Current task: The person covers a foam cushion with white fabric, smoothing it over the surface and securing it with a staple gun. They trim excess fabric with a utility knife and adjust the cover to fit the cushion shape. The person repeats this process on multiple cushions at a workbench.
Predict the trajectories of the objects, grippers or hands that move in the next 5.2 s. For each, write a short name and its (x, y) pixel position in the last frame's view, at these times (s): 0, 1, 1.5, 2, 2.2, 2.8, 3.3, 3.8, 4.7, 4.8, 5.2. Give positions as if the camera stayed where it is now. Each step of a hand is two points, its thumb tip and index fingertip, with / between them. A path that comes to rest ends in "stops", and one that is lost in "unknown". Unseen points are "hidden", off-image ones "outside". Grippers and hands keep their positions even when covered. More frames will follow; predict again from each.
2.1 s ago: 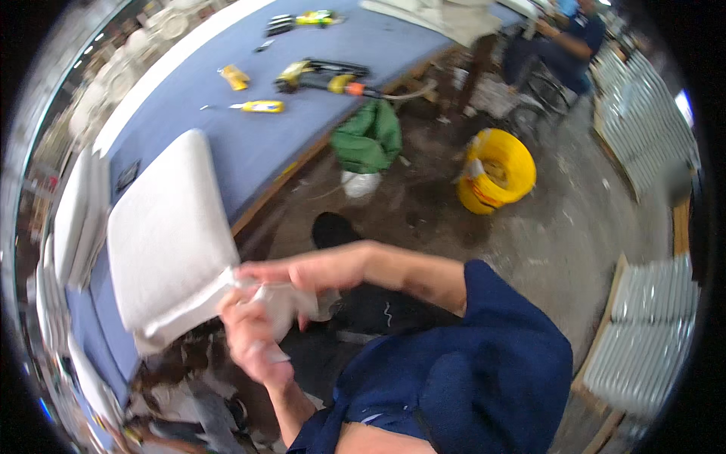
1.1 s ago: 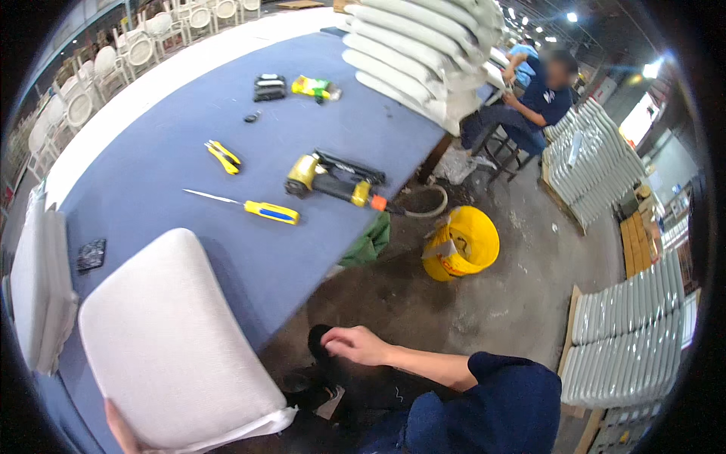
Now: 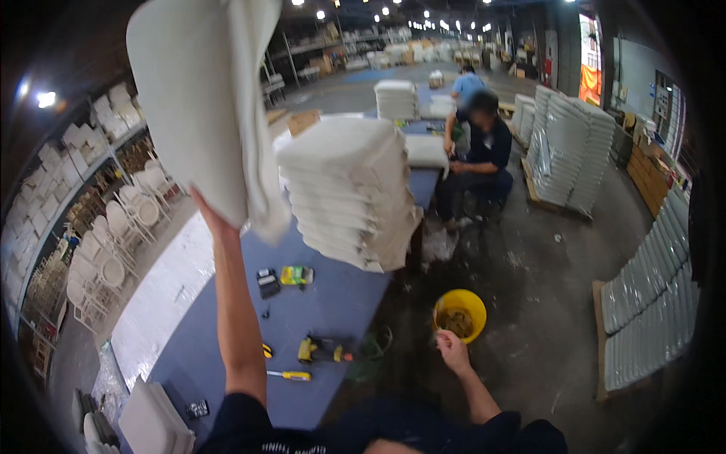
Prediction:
white fabric-covered cushion: (204, 102) (316, 134) stops
white fabric-covered cushion: (142, 422) (142, 422) (142, 422) (142, 422) (142, 422) (142, 422) (154, 441) (164, 450) outside outside outside
left hand: (197, 186)/(217, 166) (333, 375)/(337, 379) (379, 451)/(381, 448) outside outside outside outside outside outside outside outside
right hand: (445, 343)/(444, 337) (451, 309)/(449, 316) (260, 375)/(242, 384) outside outside (211, 422)/(216, 420) (166, 417)/(179, 419) (175, 427)/(185, 425) (244, 451)/(243, 440) (242, 432)/(240, 422) (203, 375)/(206, 388)

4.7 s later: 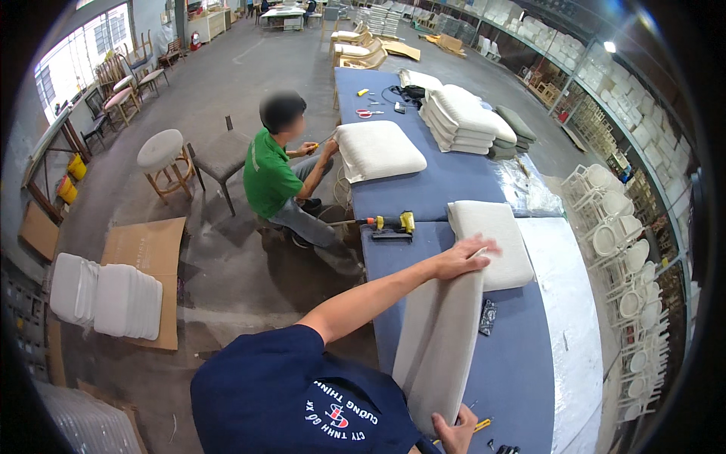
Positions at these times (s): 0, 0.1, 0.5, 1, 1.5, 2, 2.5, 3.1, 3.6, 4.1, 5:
white fabric-covered cushion: (440, 340) (445, 350) (446, 351) (497, 379) (511, 394) (507, 388) (518, 391) (501, 395) (518, 393) (503, 401) (511, 422)
left hand: (489, 264)/(492, 257) (485, 270)/(486, 281) (433, 271)/(437, 283) (425, 364)/(410, 368) (466, 410)/(445, 401) (466, 414)/(475, 389) (452, 435)/(483, 377) (553, 329)/(543, 351) (508, 374)/(523, 358) (417, 432)/(455, 423) (438, 429)/(457, 430)
right hand: (439, 412)/(446, 411) (452, 422)/(458, 418) (514, 411)/(504, 394) (556, 361)/(542, 350) (557, 357)/(543, 347) (557, 321)/(533, 329) (538, 339)/(526, 349) (499, 376)/(495, 382) (463, 419)/(473, 409) (411, 444)/(451, 441) (443, 448)/(459, 453)

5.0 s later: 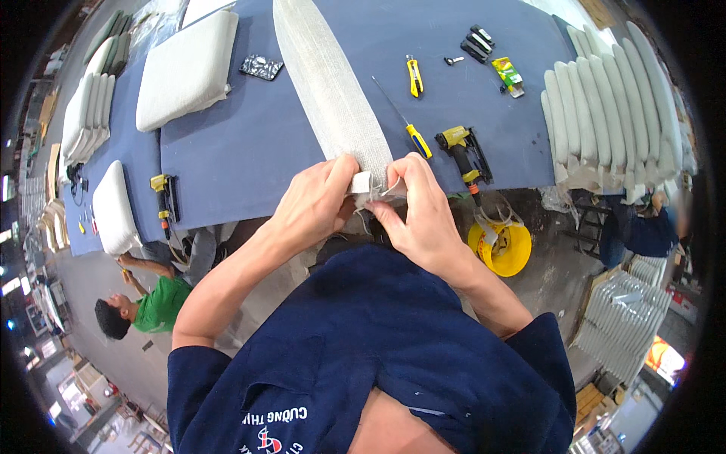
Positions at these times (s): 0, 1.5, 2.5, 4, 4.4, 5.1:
white fabric-covered cushion: (332, 100) (301, 183) (328, 130) (252, 140) (241, 156) (254, 146)
left hand: (349, 200)/(349, 180) (256, 266)/(224, 229) (328, 165)/(305, 120) (222, 70)/(197, 48) (198, 97)/(173, 81) (194, 56)/(208, 35)
right hand: (380, 205)/(394, 183) (381, 136)/(361, 140) (370, 114)/(350, 88) (253, 92)/(262, 60) (291, 141)/(297, 111) (216, 16)/(196, 11)

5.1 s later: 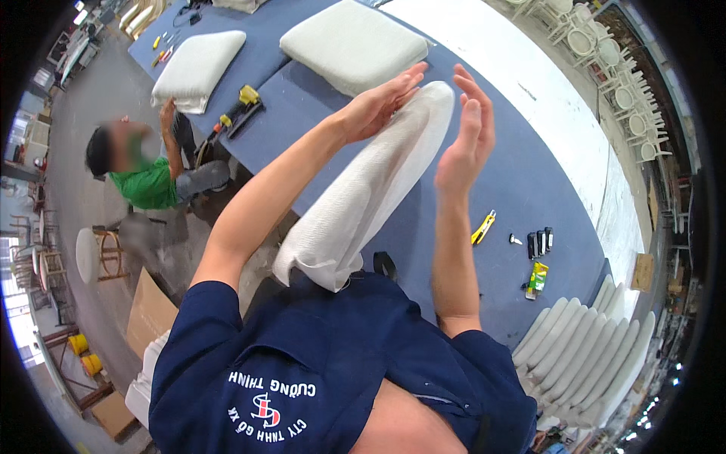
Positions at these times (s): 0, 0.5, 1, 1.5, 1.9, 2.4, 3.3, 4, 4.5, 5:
white fabric-covered cushion: (369, 187) (368, 213) (431, 227) (412, 215) (405, 203) (418, 193) (406, 193) (418, 187) (432, 201) (405, 193)
left hand: (410, 85)/(426, 75) (410, 178)/(409, 129) (391, 301)/(414, 246) (389, 233)/(400, 191) (443, 105)/(462, 116) (465, 105)/(477, 126) (471, 79)/(474, 103) (457, 99)/(457, 128) (464, 204)/(437, 211) (417, 74)/(445, 94)
right hand: (469, 102)/(460, 73) (413, 192)/(431, 162) (507, 171)/(492, 151) (486, 107)/(447, 117) (480, 118)/(452, 117) (465, 155)/(437, 141) (476, 86)/(442, 70) (401, 225)/(393, 224) (501, 90)/(470, 100) (401, 169)/(399, 172)

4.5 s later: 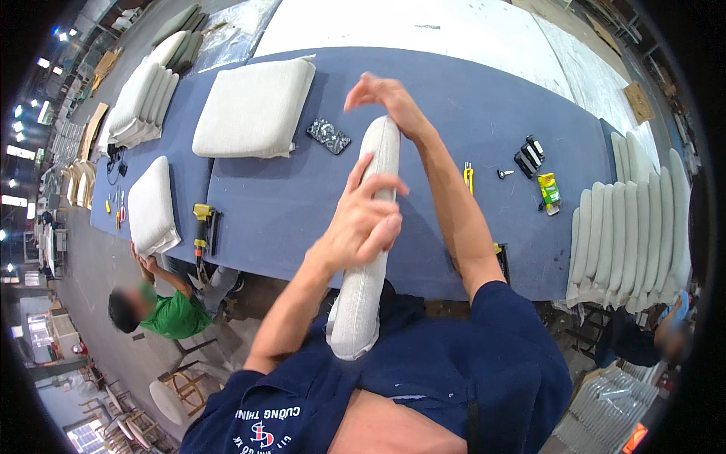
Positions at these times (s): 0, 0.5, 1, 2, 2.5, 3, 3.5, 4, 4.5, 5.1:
white fabric-covered cushion: (368, 238) (342, 246) (345, 241) (371, 276) (347, 269) (337, 277) (343, 280) (334, 292) (294, 337) (285, 334)
left hand: (397, 223)/(381, 241) (280, 134)/(321, 125) (365, 203)/(359, 230) (334, 343)/(353, 336) (356, 323)/(354, 296) (346, 314)/(338, 309) (346, 331)/(342, 332) (320, 322)/(322, 293) (256, 327)/(223, 270) (199, 377)/(179, 339)
right hand: (369, 74)/(352, 105) (323, 230)/(327, 230) (345, 326)/(349, 321) (378, 357)/(382, 343) (355, 333)/(372, 320) (353, 328)/(359, 325) (365, 334)/(366, 337) (340, 332)/(355, 334) (345, 354)/(341, 350) (415, 277)/(415, 225)

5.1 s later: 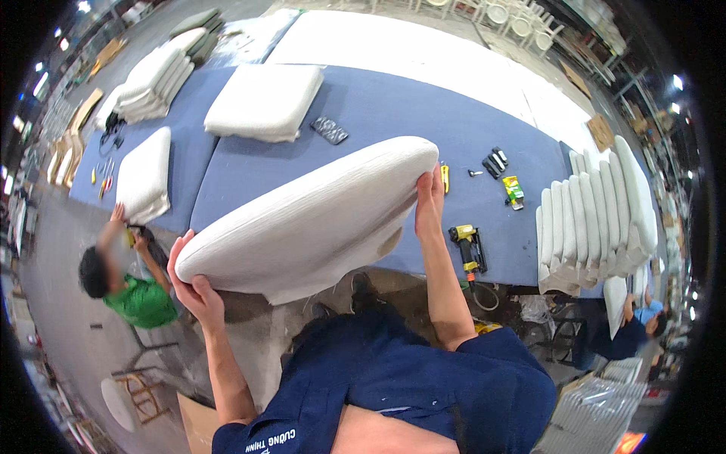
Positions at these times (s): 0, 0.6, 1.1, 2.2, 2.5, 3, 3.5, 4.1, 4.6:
white fabric-covered cushion: (312, 221) (366, 185) (379, 172) (424, 191) (425, 187) (432, 182) (443, 184) (447, 187) (412, 190)
left hand: (194, 277)/(179, 239) (334, 144)/(305, 102) (388, 166)/(369, 123) (388, 237)/(403, 226) (410, 257)/(417, 234) (417, 247)/(419, 239) (434, 249)/(440, 234) (436, 255)/(444, 239) (439, 154)/(412, 112)
right hand: (426, 173)/(418, 157) (393, 248)/(401, 179) (387, 150)/(393, 125) (437, 248)/(437, 239) (441, 238)/(434, 242) (445, 248)/(445, 248) (450, 248)/(462, 246) (450, 250)/(463, 254) (383, 293)/(375, 284)

